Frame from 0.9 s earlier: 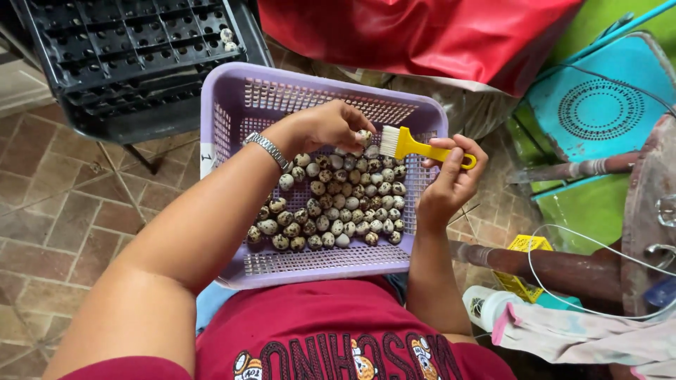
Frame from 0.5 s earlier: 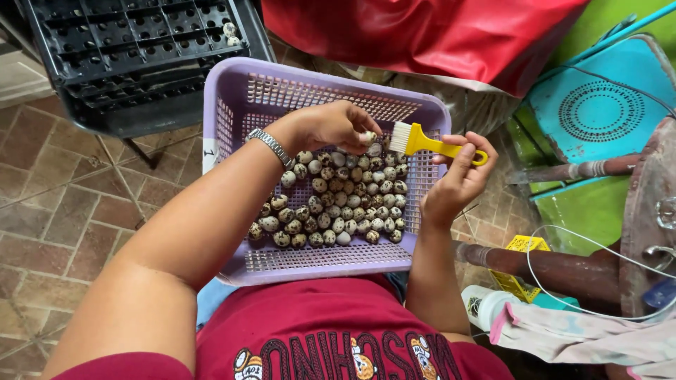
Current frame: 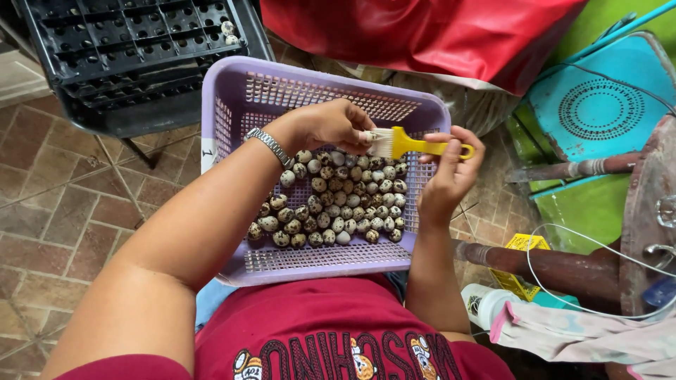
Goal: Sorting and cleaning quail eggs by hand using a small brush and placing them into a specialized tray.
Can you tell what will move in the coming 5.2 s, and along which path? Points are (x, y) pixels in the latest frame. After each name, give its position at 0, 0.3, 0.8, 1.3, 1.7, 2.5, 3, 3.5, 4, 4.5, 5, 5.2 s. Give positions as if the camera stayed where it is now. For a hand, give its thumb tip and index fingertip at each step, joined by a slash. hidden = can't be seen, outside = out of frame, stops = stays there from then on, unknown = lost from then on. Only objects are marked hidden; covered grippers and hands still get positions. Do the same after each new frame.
right hand: (460, 143)/(459, 131) (451, 147)/(449, 135) (455, 150)/(453, 136) (457, 143)/(454, 134) (463, 144)/(463, 133) (456, 145)/(452, 134) (448, 144)/(443, 133) (447, 143)/(443, 132) (448, 143)/(443, 133) (456, 151)/(448, 139) (468, 151)/(459, 142) (458, 152)/(446, 145)

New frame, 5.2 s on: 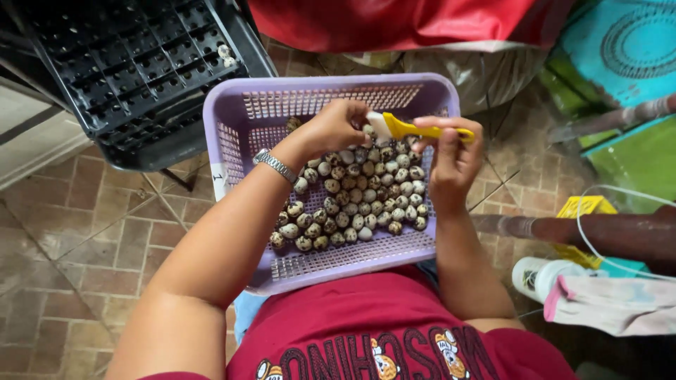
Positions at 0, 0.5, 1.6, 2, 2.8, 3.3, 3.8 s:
small yellow brush with white bristles: (417, 130) (417, 129) (416, 130) (432, 133) (422, 133) (434, 131) (435, 130)
right hand: (458, 130)/(445, 125) (453, 128)/(437, 129) (458, 137)/(435, 129) (473, 125)/(449, 124) (465, 139)/(438, 133) (477, 126)/(450, 122) (478, 129)/(451, 123)

